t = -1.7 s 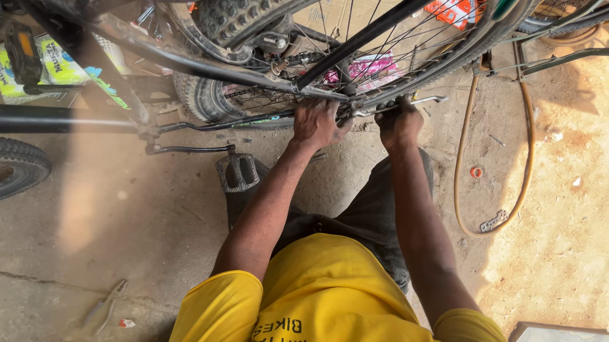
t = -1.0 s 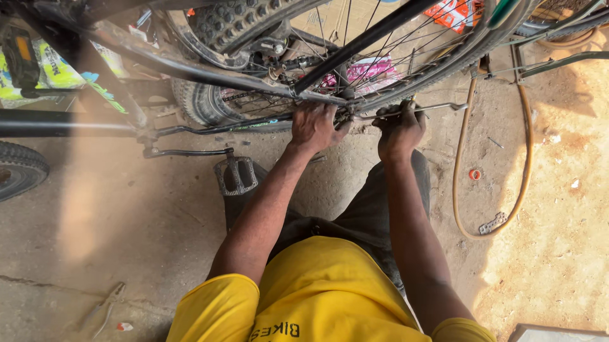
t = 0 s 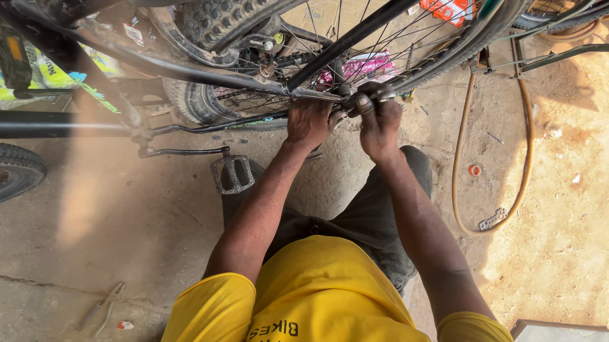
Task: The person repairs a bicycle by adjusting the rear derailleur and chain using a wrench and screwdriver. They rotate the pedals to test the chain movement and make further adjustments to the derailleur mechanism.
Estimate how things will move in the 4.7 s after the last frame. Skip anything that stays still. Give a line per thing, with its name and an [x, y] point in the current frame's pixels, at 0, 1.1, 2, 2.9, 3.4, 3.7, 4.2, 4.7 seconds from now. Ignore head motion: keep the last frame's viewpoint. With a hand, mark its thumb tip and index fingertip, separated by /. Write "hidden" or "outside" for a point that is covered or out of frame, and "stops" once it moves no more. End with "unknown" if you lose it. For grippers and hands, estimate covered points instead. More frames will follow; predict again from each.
long steel wrench: [373, 101] [390, 114] [400, 105] [406, 96] [403, 102] [394, 116] [403, 100] [400, 102]
left hand: [345, 113]/[332, 95] [343, 116]/[329, 98] [345, 117]/[332, 105] [339, 113]/[331, 92] [306, 118]/[290, 95] [297, 128]/[288, 104] [295, 121]/[283, 106] [280, 97]/[271, 88]
right hand: [372, 95]/[362, 96] [411, 106]/[406, 103] [432, 94]/[417, 98] [438, 75]/[443, 80] [379, 111]/[394, 103] [374, 113]/[383, 104] [374, 109]/[388, 100] [370, 111]/[385, 105]

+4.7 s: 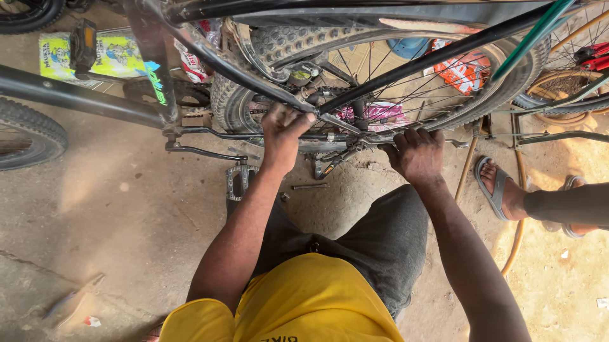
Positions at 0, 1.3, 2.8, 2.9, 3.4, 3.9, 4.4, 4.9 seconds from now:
left hand: [313, 116]/[306, 107] [306, 97]/[300, 82] [248, 52]/[236, 35] [248, 51]/[240, 35] [240, 58]/[251, 60] [240, 49]/[251, 43] [269, 79]/[260, 72] [272, 76]/[260, 67]
right hand: [385, 147]/[399, 144] [375, 147]/[387, 143] [322, 61]/[316, 66] [321, 62]/[316, 67] [264, 93]/[288, 59] [274, 103]/[301, 52] [308, 117]/[321, 105] [336, 118]/[341, 113]

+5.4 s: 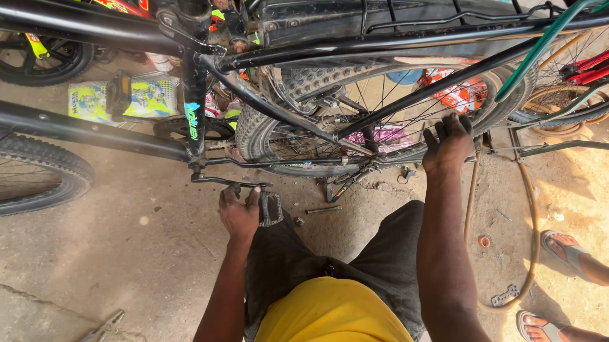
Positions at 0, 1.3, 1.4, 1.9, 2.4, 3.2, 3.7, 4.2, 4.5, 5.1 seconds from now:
bicycle pedal with crank: [267, 208] [190, 202] [163, 201] [107, 216] [232, 216] [181, 223] [269, 205] [208, 221] [209, 221] [211, 217]
left hand: [256, 190]/[237, 188] [192, 196]/[171, 196] [161, 196]/[139, 188] [114, 203]/[104, 210] [240, 208]/[233, 207] [187, 218]/[180, 209] [274, 199]/[272, 193] [260, 162]/[219, 151] [229, 170]/[199, 166] [232, 222]/[192, 216]
right hand: [455, 118]/[460, 108] [398, 167]/[408, 162] [395, 169]/[407, 162] [394, 172]/[408, 167] [386, 168]/[403, 167] stops

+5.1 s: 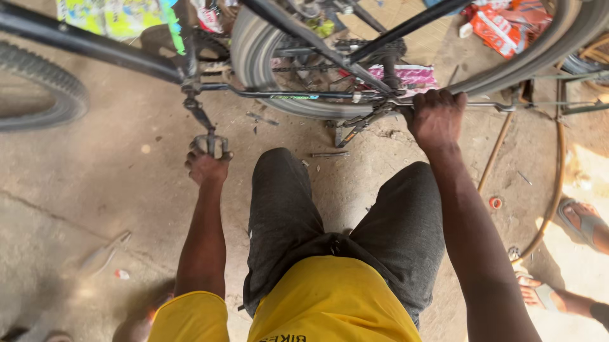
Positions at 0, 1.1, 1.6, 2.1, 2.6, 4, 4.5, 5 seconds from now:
bicycle pedal with crank: [209, 149] [92, 133] [255, 118] [266, 135] [269, 143] stops
left hand: [230, 156]/[189, 146] [95, 142]/[51, 139] [274, 116]/[246, 94] [287, 133]/[274, 126] [277, 91]/[234, 76] [270, 76]/[219, 68] [271, 78]/[230, 70] [270, 81]/[239, 68]

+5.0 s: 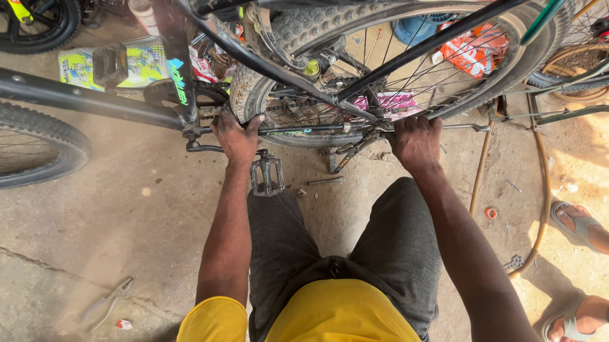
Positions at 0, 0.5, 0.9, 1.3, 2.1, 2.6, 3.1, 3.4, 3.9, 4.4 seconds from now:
long steel wrench: [433, 127] [435, 123] [435, 126] [445, 126] [446, 121] [429, 130] [416, 138] [427, 139] [431, 135] [431, 130]
left hand: [264, 119]/[235, 110] [263, 116]/[231, 107] [326, 139]/[313, 124] [376, 135]/[356, 108] [379, 136]/[358, 110] [380, 134]/[358, 107] [377, 136]/[360, 113] [374, 142]/[358, 106] [338, 134]/[350, 114] [333, 124]/[341, 113]
right hand: [387, 134]/[399, 125] [387, 133]/[399, 127] [406, 132]/[417, 129] [434, 130]/[453, 127] [431, 128]/[447, 123] [442, 131]/[437, 130] [412, 142]/[407, 130] [405, 144]/[416, 140] [403, 136]/[422, 137] [402, 135]/[418, 136]

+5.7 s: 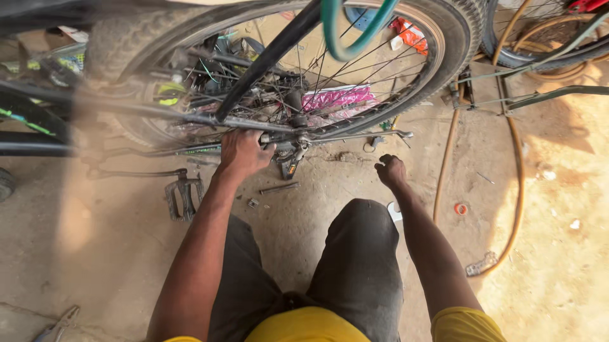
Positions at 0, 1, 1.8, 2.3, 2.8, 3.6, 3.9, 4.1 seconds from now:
green-handled screwdriver: hidden [382, 185] [289, 191] [285, 184] [281, 180] [277, 181] [283, 182] [276, 177]
left hand: [273, 147]/[263, 133] [265, 147]/[256, 129] [272, 149]/[266, 123] [278, 146]/[270, 125] [272, 144]/[269, 122] [263, 141]/[267, 123] stops
right hand: [376, 164]/[381, 157] [378, 181]/[378, 175] [294, 205]/[297, 194] [284, 199]/[290, 186] [276, 196]/[283, 175] [267, 195]/[274, 188] [274, 196]/[282, 187] [266, 180]/[274, 176]

